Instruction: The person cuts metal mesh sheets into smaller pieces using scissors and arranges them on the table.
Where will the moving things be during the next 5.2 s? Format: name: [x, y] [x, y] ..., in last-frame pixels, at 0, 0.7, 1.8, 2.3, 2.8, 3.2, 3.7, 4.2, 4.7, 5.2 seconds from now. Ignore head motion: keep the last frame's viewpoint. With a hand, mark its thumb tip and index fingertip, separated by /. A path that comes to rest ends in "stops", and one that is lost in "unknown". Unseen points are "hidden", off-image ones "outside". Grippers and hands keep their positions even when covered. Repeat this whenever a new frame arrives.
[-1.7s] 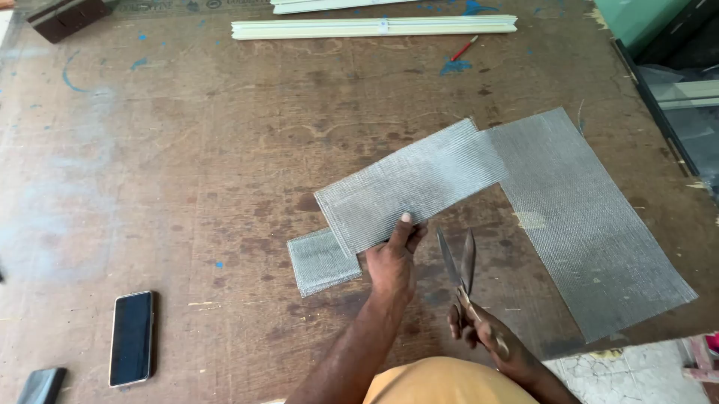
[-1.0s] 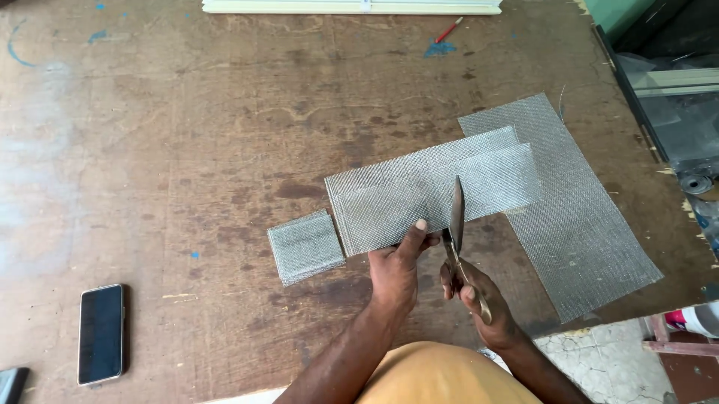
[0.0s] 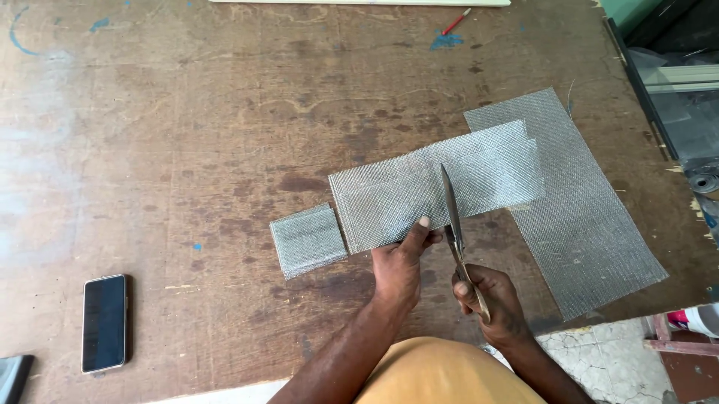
metal scissors: [458, 247] [487, 246] [473, 249] [479, 246] [503, 249] [544, 261] [548, 250] stops
bunch of mesh strips: [427, 186] [431, 206] [418, 221] [406, 232] [379, 243] [413, 245] [463, 252] [461, 253] [469, 254] [458, 248]
left hand: [424, 223]/[422, 218] [432, 237]/[431, 230] [432, 250]/[429, 241] [434, 259]/[431, 251] [398, 269]/[392, 265] [426, 274]/[418, 272] [460, 282]/[446, 280] [439, 266]/[417, 245] [447, 270]/[438, 251] [438, 223]/[404, 185]
right hand: [461, 284]/[459, 296] [464, 277]/[459, 291] [448, 278]/[449, 286] [449, 274]/[449, 284] [492, 284]/[490, 291] [529, 298]/[546, 288] [479, 270]/[492, 245] [476, 271]/[487, 246] [486, 273]/[492, 249] [482, 259]/[482, 240]

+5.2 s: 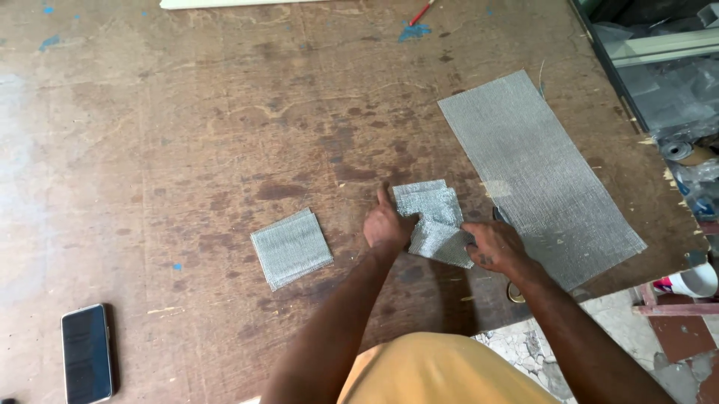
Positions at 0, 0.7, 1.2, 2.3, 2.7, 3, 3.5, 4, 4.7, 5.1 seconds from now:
metal scissors: [506, 249] [506, 249] [506, 249] [506, 249] [506, 249] [552, 240] [644, 219] outside [701, 242] outside
bunch of mesh strips: [440, 241] [439, 239] [445, 237] [297, 242] stops
bunch of small mesh offcuts: [428, 203] [437, 212] [445, 233] [299, 245] hidden hidden hidden hidden hidden hidden
large mesh sheet: [540, 180] [540, 180] [540, 180] [540, 180] [540, 180] [540, 180] [540, 180] [555, 171] [551, 185] [523, 203]
left hand: [419, 218]/[382, 182] [404, 223]/[404, 195] [427, 258]/[428, 233] [278, 254]/[270, 251] [255, 266]/[232, 252] [290, 271]/[281, 255] [332, 272]/[329, 258] [377, 301]/[372, 288] [398, 355]/[392, 349] [402, 277]/[385, 269]
right hand: [466, 249]/[464, 230] [468, 250]/[470, 240] [465, 244]/[475, 217] [429, 268]/[428, 251] [477, 267]/[482, 254] [511, 289]/[523, 273] [515, 258]/[509, 259] [555, 296]/[552, 296] [515, 237]/[521, 231] [560, 325]/[544, 343]

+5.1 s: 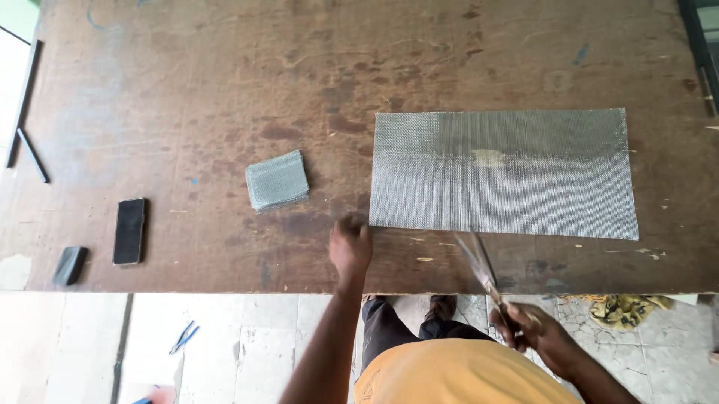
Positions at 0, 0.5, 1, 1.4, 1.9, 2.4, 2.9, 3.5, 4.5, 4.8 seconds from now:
metal scissors: [492, 290] [495, 297] [478, 271] [472, 270] [473, 271] [473, 270] [472, 268] [472, 266] [464, 266] [465, 267]
large mesh sheet: [502, 173] [525, 176] [524, 173] [521, 173] [516, 175] [516, 176] [514, 177] [513, 178] [506, 180] [504, 180]
left hand: [364, 227]/[352, 218] [411, 242]/[408, 242] [429, 262]/[423, 248] [429, 264]/[423, 250] [424, 265]/[419, 253] [423, 264]/[417, 250] [419, 267]/[415, 254] [419, 269]/[416, 256] [414, 233]/[384, 198] [411, 235]/[395, 198]
right hand: [512, 304]/[495, 320] [492, 325]/[481, 343] [469, 301]/[459, 316] [466, 297]/[459, 312] [472, 299]/[463, 315] [472, 299]/[462, 314] [470, 298]/[462, 313] [471, 296]/[461, 312] [467, 300]/[469, 322] [464, 305]/[470, 325]

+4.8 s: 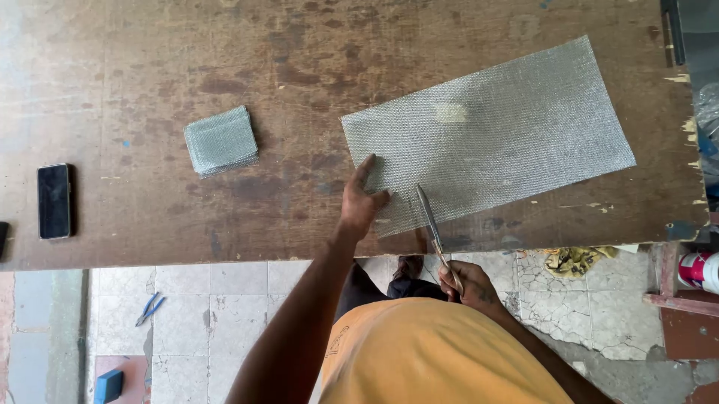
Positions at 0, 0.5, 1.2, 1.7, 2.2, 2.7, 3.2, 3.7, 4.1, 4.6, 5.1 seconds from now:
metal scissors: [436, 239] [440, 235] [438, 226] [439, 216] [437, 205] [436, 205] [434, 191] [432, 190] [430, 178] [433, 181] [439, 244]
large mesh sheet: [489, 136] [503, 164] [504, 164] [508, 169] [507, 169] [507, 166] [511, 173] [511, 171] [515, 173] [523, 163] [523, 163]
single mesh strip: hidden hidden hidden hidden hidden hidden hidden hidden [404, 199] [390, 199] [365, 180]
left hand: [388, 196]/[372, 156] [399, 211]/[388, 165] [400, 216]/[389, 170] [404, 227]/[394, 178] [403, 232]/[392, 184] [404, 231]/[393, 183] [408, 239]/[397, 190] [407, 239]/[395, 190] [408, 242]/[396, 193] [394, 236]/[376, 191] [333, 218]/[361, 157]
right hand: [441, 267]/[446, 285] [444, 256]/[441, 275] [439, 251]/[444, 272] [443, 234]/[442, 252] [442, 224]/[448, 247] [440, 226]/[446, 248] [440, 208]/[443, 231] [435, 212]/[441, 231] [434, 193]/[441, 216] [439, 201]/[440, 217] [468, 269]/[464, 277]

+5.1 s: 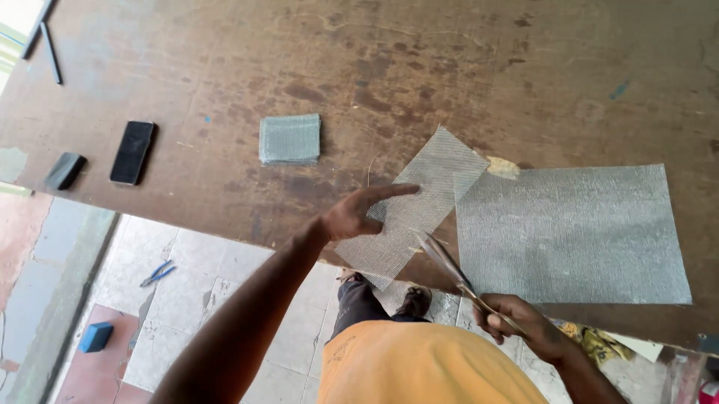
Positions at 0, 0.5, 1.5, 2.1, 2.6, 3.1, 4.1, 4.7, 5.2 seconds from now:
metal scissors: [464, 286] [451, 276] [446, 278] [444, 276] stops
single mesh strip: [412, 206] [431, 207] [435, 204] [434, 206] [436, 205] [439, 205] [450, 210] [451, 210] [457, 210]
left hand: [373, 233]/[414, 185] [383, 233]/[436, 189] [381, 236]/[438, 190] [385, 233]/[438, 192] [385, 232]/[439, 192] [384, 234]/[439, 192] [394, 238]/[448, 198] [396, 238]/[449, 200] [403, 243]/[453, 203]
right hand: [488, 318]/[480, 325] [478, 310]/[467, 316] [471, 311]/[457, 310] [470, 310]/[455, 310] [465, 306]/[464, 315] [471, 308]/[474, 316] [467, 308]/[474, 317] [470, 306]/[473, 316] [463, 305]/[473, 317]

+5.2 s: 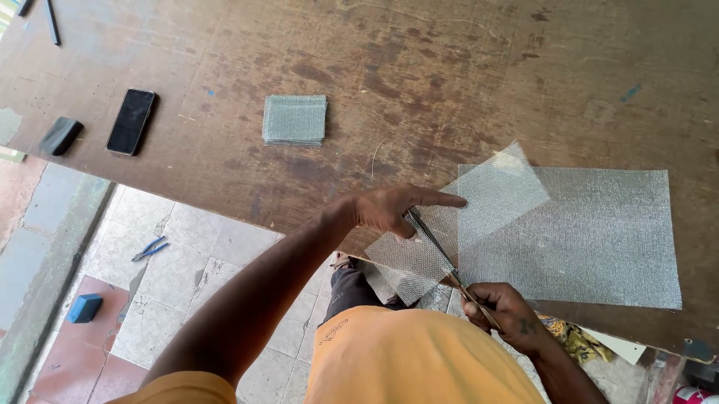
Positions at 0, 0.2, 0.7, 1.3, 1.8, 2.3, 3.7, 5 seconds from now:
metal scissors: [453, 270] [454, 271] [519, 246] [519, 227] [519, 227] hidden hidden [521, 239]
single mesh strip: [470, 209] [471, 194] [443, 167] [462, 189] [479, 203] [475, 202] [473, 201] [470, 186]
small mesh rectangle: hidden [406, 248] [424, 245] [490, 250] [471, 237] [475, 237] [474, 236] [431, 218]
left hand: [411, 238]/[466, 202] [409, 235]/[459, 196] [413, 230]/[431, 178] [432, 233]/[441, 199] [446, 256]/[454, 228] [442, 242]/[451, 224] [444, 246]/[449, 217] [445, 224]/[444, 218]
right hand: [465, 305]/[474, 318] [474, 313]/[479, 321] [509, 278]/[528, 271] [508, 254]/[504, 250] [496, 240]/[491, 241] [501, 239]/[494, 234] [500, 235]/[493, 236] [509, 259]/[511, 252]

